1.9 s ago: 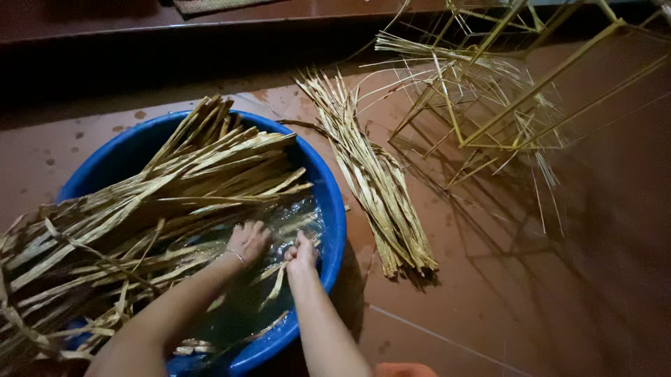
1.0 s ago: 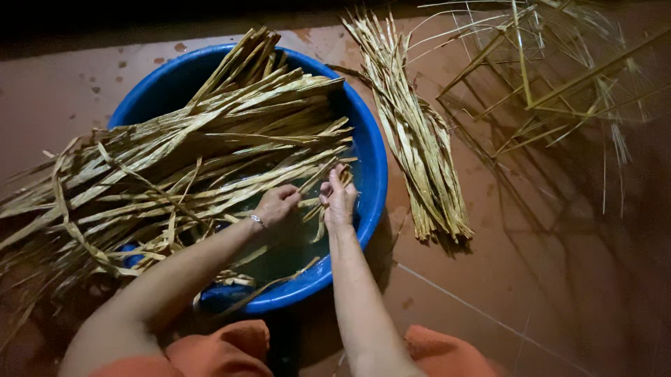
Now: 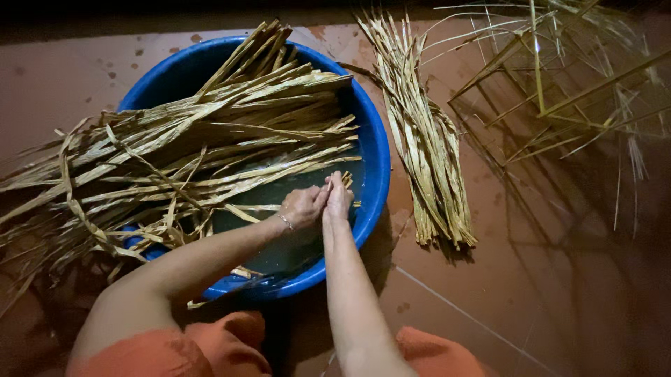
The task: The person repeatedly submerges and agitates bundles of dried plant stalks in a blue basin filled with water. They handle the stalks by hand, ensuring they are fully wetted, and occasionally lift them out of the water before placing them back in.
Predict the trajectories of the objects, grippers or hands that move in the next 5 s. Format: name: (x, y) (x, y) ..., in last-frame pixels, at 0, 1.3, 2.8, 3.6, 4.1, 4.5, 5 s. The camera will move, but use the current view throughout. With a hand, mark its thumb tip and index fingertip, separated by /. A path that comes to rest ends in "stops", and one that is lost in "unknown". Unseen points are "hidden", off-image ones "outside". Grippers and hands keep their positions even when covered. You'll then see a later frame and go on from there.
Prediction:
bundle of dried plant stalks: (330, 194) (309, 216) (315, 222) (335, 206) (320, 212) (317, 223) (309, 227)
left hand: (327, 191)/(319, 201) (211, 231)/(205, 227) (317, 183)/(318, 189) (302, 212)/(298, 209) (233, 224)/(230, 221) (273, 190)/(276, 184) (282, 173)/(280, 170)
right hand: (338, 171)/(331, 178) (405, 171)/(394, 175) (321, 177)/(314, 177) (411, 159)/(401, 161) (414, 161)/(406, 161) (336, 169)/(334, 167) (335, 164)/(333, 174)

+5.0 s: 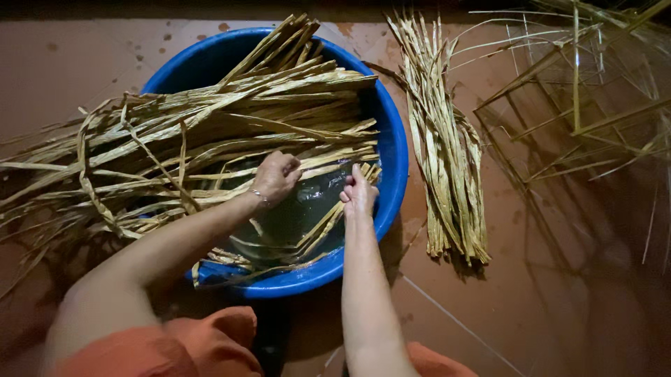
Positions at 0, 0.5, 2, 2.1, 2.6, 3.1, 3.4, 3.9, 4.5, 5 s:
bundle of dried plant stalks: (323, 228) (325, 226) (337, 206) (336, 206) (346, 195) (328, 209) (322, 219) (327, 229) (317, 222) (332, 200)
left hand: (300, 172)/(298, 168) (295, 209)/(292, 208) (352, 181)/(351, 183) (354, 185)/(348, 192) (319, 203)/(308, 207) (231, 235)/(232, 223) (271, 218)/(270, 205) (332, 180)/(328, 175) (325, 180)/(324, 182) (335, 183)/(334, 184)
right hand: (354, 166)/(351, 175) (351, 169)/(360, 175) (356, 172)/(353, 175) (358, 172)/(354, 175) (417, 161)/(405, 165) (410, 157)/(405, 170) (352, 176)/(355, 172) (368, 175)/(357, 180) (336, 168)/(332, 166) (352, 165)/(347, 168)

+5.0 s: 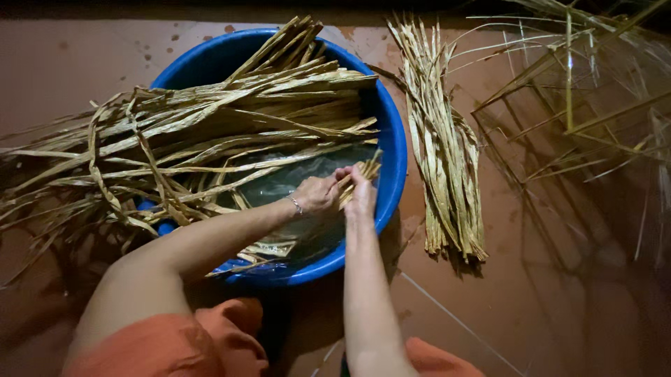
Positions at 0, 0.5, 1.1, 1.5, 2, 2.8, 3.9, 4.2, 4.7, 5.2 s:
bundle of dried plant stalks: (335, 199) (345, 193) (350, 193) (343, 195) (314, 204) (296, 213) (297, 209) (306, 210) (329, 200) (322, 201)
left hand: (339, 182)/(338, 184) (299, 205)/(291, 204) (250, 196)/(251, 194) (305, 213)/(315, 183) (288, 245)/(294, 223) (334, 195)/(331, 198) (323, 176)/(331, 172) (336, 186)/(333, 201) (339, 205)/(328, 213) (330, 203)/(321, 206)
right hand: (355, 165)/(350, 168) (426, 150)/(419, 152) (462, 145)/(449, 152) (364, 161)/(371, 154) (340, 167)/(351, 158) (355, 146)/(336, 145) (336, 163)/(337, 164) (340, 163)/(330, 151) (375, 150)/(355, 147) (368, 156)/(357, 173)

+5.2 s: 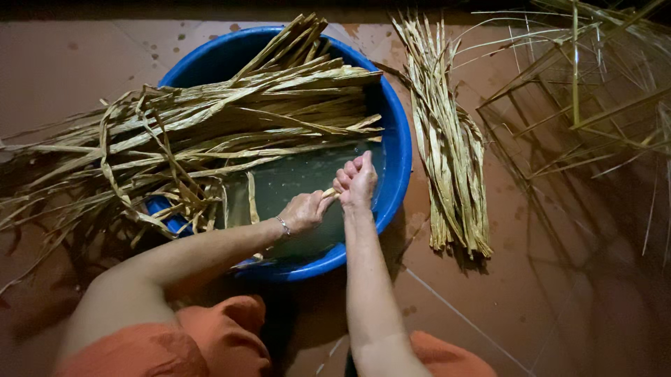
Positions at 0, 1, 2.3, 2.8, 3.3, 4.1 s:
bundle of dried plant stalks: (325, 197) (322, 187) (315, 177) (308, 180) (334, 179) (332, 176)
left hand: (333, 199)/(324, 202) (314, 201)/(313, 203) (303, 184)/(302, 182) (297, 184)/(293, 182) (306, 167)/(304, 168) (278, 206)/(276, 206)
right hand: (371, 152)/(360, 169) (333, 163)/(326, 167) (320, 193)/(319, 189) (303, 193)/(307, 198) (356, 195)/(356, 190) (341, 197)/(349, 183)

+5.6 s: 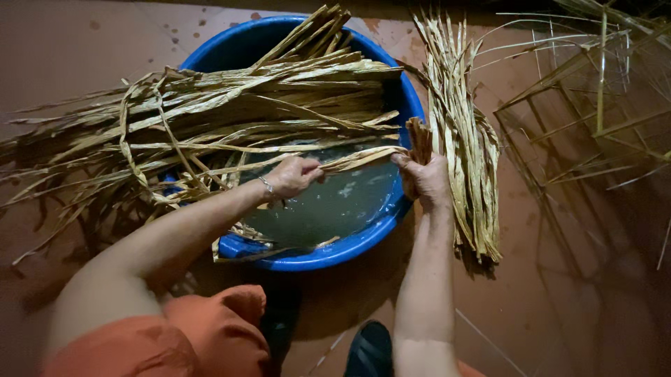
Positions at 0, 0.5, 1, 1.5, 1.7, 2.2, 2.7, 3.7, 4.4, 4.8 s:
bundle of dried plant stalks: (359, 159) (369, 144) (367, 148) (376, 132) (396, 123) (515, 132) (484, 174) (474, 141) stops
thin bunch of dried plant stalks: hidden hidden hidden hidden hidden hidden hidden (317, 153) (314, 164) (325, 176)
left hand: (321, 171)/(320, 180) (315, 163)/(318, 175) (301, 173)/(296, 179) (291, 144)/(282, 151) (309, 133)/(298, 143) (434, 52)/(431, 40) (388, 174)/(389, 170) (302, 157)/(308, 149) (308, 167)/(309, 166) (319, 181)/(319, 182)
right hand: (393, 157)/(402, 157) (425, 139)/(431, 139) (434, 136)/(441, 141) (457, 136)/(455, 141) (486, 146)/(474, 154) (542, 206)/(519, 196) (507, 210)/(495, 207) (502, 199)/(487, 180) (368, 153)/(361, 157) (369, 149)/(358, 149)

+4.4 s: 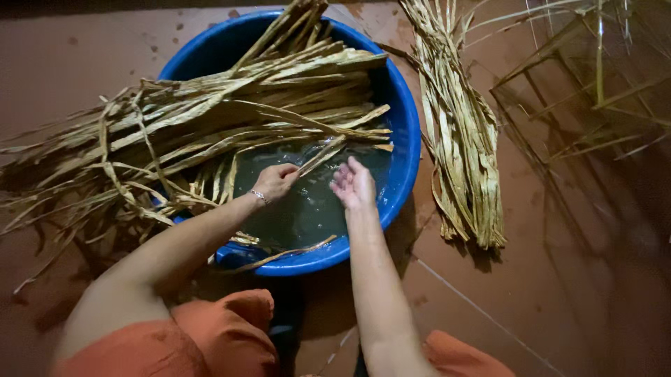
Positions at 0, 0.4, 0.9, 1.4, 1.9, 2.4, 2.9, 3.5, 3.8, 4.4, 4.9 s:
thin bunch of dried plant stalks: (302, 170) (313, 182) (308, 200) (338, 196) (304, 208) (323, 220) (317, 217) (318, 208) (328, 222) (324, 215) (324, 213)
left hand: (296, 174)/(297, 172) (307, 187)/(308, 188) (341, 172)/(340, 183) (339, 196)/(336, 201) (276, 220)/(268, 214) (323, 176)/(324, 176) (315, 184)/(313, 185) (341, 167)/(344, 167) (325, 179)/(323, 179) (323, 171)/(320, 171) (329, 169)/(329, 180)
right hand: (354, 156)/(348, 160) (355, 151)/(344, 152) (341, 164)/(334, 163) (417, 135)/(415, 135) (394, 134)/(385, 139) (351, 158)/(348, 162) (335, 153)/(331, 152) (347, 151)/(340, 159) (339, 160)/(333, 167) (324, 163)/(331, 150) (343, 153)/(341, 154)

